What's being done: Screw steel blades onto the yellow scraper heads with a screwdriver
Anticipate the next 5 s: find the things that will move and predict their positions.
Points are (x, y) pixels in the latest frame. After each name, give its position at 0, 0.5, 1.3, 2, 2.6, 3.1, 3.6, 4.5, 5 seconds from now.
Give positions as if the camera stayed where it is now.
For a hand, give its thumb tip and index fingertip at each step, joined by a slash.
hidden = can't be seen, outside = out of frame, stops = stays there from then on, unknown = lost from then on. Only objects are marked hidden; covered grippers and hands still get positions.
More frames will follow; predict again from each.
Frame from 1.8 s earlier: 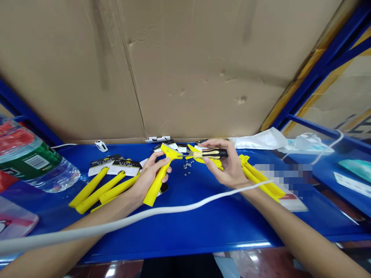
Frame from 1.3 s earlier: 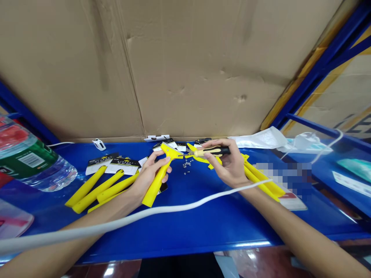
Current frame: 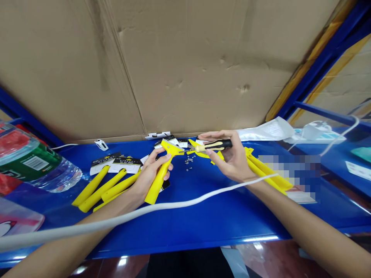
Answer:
left hand: (173, 155)/(166, 149) (173, 154)/(166, 149) (174, 155)/(168, 150) (175, 155)/(168, 150) (172, 155)/(167, 149) (173, 155)/(167, 150) (173, 152)/(165, 147) (178, 157)/(172, 153) (179, 159)/(173, 154)
right hand: (206, 153)/(213, 138) (205, 148)/(212, 141) (206, 150)/(217, 136) (207, 149)/(217, 137) (206, 149)/(214, 136) (207, 144)/(217, 140) (210, 144)/(219, 138) (206, 155)/(217, 143) (207, 153)/(219, 140)

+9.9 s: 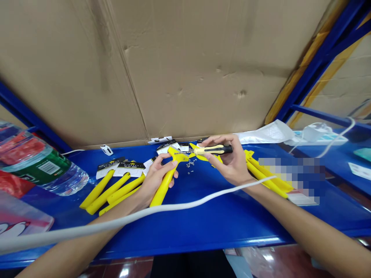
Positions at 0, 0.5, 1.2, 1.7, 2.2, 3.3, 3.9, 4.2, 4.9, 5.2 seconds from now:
black and cream screwdriver: (208, 150) (209, 151) (209, 151) (208, 154) (201, 153) (223, 139) (229, 135) (238, 131) (225, 134) (217, 141)
yellow scraper: (167, 177) (167, 177) (166, 178) (164, 175) (160, 165) (214, 132) (215, 127) (225, 126) (215, 135) (207, 144)
black and white card sleeve: hidden hidden hidden hidden (177, 146) (169, 144) (178, 145) (193, 151) (207, 153) (206, 161)
left hand: (180, 160)/(173, 157) (179, 161)/(172, 157) (181, 160)/(170, 157) (178, 158)/(166, 154) (169, 149)/(157, 146) (176, 151)/(168, 144) (175, 153)/(178, 144) (182, 158)/(189, 161) (204, 161)/(191, 143) (208, 159)/(205, 158)
right hand: (205, 156)/(216, 145) (204, 153)/(212, 146) (205, 151)/(212, 147) (201, 153)/(210, 154) (204, 147)/(201, 158) (208, 148)/(216, 144) (216, 140)/(214, 128) (223, 135)/(223, 124) (214, 141)/(210, 134) (206, 151)/(203, 141)

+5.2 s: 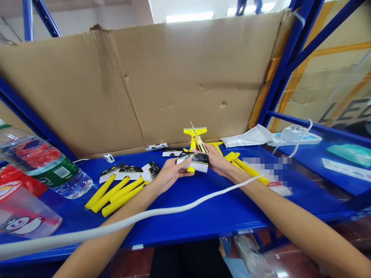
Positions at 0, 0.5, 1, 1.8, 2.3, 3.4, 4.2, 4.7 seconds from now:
black and cream screwdriver: (201, 144) (218, 133) (214, 134) (202, 143) (203, 149) (215, 139) (186, 166) (201, 148)
yellow scraper: (193, 147) (193, 148) (191, 159) (174, 179) (171, 191) (180, 170) (151, 207) (146, 204)
black and white card sleeve: (193, 161) (192, 162) (191, 160) (181, 156) (175, 169) (187, 143) (172, 184) (174, 188)
left hand: (193, 159)/(193, 159) (192, 160)/(192, 156) (192, 160)/(190, 154) (180, 149)/(183, 168) (188, 161)/(204, 173) (185, 154)/(193, 160) (162, 187)/(158, 190) (168, 202)/(172, 189)
right hand: (191, 152)/(190, 145) (209, 131)/(210, 130) (203, 137)/(208, 138) (194, 147)/(191, 151) (188, 161)/(199, 159) (201, 139)/(205, 146) (179, 179)/(181, 178) (197, 160)/(203, 154)

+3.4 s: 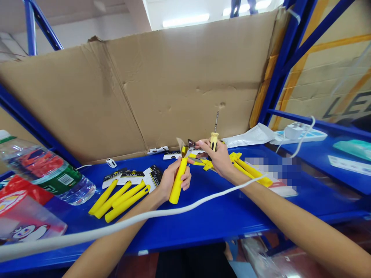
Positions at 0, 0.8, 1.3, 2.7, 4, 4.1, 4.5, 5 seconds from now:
black and cream screwdriver: (214, 141) (187, 168) (201, 150) (207, 143) (192, 154) (192, 155) (205, 143) (195, 151)
yellow scraper: (180, 174) (153, 212) (148, 209) (132, 201) stops
black and white card sleeve: (185, 147) (173, 189) (175, 192) (157, 182) hidden hidden hidden hidden
yellow scraper: (224, 171) (224, 171) (229, 173) (203, 167) (174, 183) (174, 185) (180, 192) (178, 194)
steel blade: hidden hidden hidden hidden hidden hidden (202, 159) (183, 167)
left hand: (185, 157)/(193, 163) (163, 192)/(160, 194) (169, 207)/(173, 193) (198, 168)/(194, 160) (174, 158)/(181, 167) (176, 159)/(183, 169) (182, 166)/(189, 169) (187, 170)/(189, 170)
right hand: (199, 141)/(204, 148) (180, 182)/(182, 181) (198, 162)/(203, 156) (190, 155)/(202, 148) (193, 159)/(193, 153) (195, 158)/(193, 154) (194, 148)/(201, 149) (181, 163)/(189, 160)

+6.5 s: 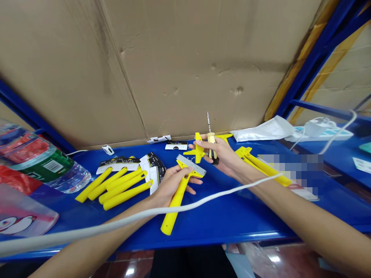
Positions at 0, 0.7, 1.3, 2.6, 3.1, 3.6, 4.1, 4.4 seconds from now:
black and cream screwdriver: (212, 142) (199, 153) (196, 154) (230, 181) stops
yellow scraper: (178, 193) (178, 189) (182, 189) (170, 166) (172, 169) (176, 170) (174, 169) (170, 169)
steel blade: (191, 164) (186, 163) (182, 161) (165, 137) (169, 140) (176, 144) (174, 141) (169, 140)
yellow clamp plate: (198, 148) (183, 158) (187, 162) (165, 143) (169, 145) (176, 149) (174, 146) (169, 145)
left hand: (194, 168)/(194, 168) (189, 163)/(191, 160) (190, 160)/(195, 159) (173, 144)/(173, 141) (177, 148)/(175, 145) (182, 152)/(180, 151) (178, 148)/(176, 151) (175, 146)/(175, 147)
right hand: (195, 142)/(197, 138) (186, 160)/(190, 158) (185, 160)/(188, 161) unknown

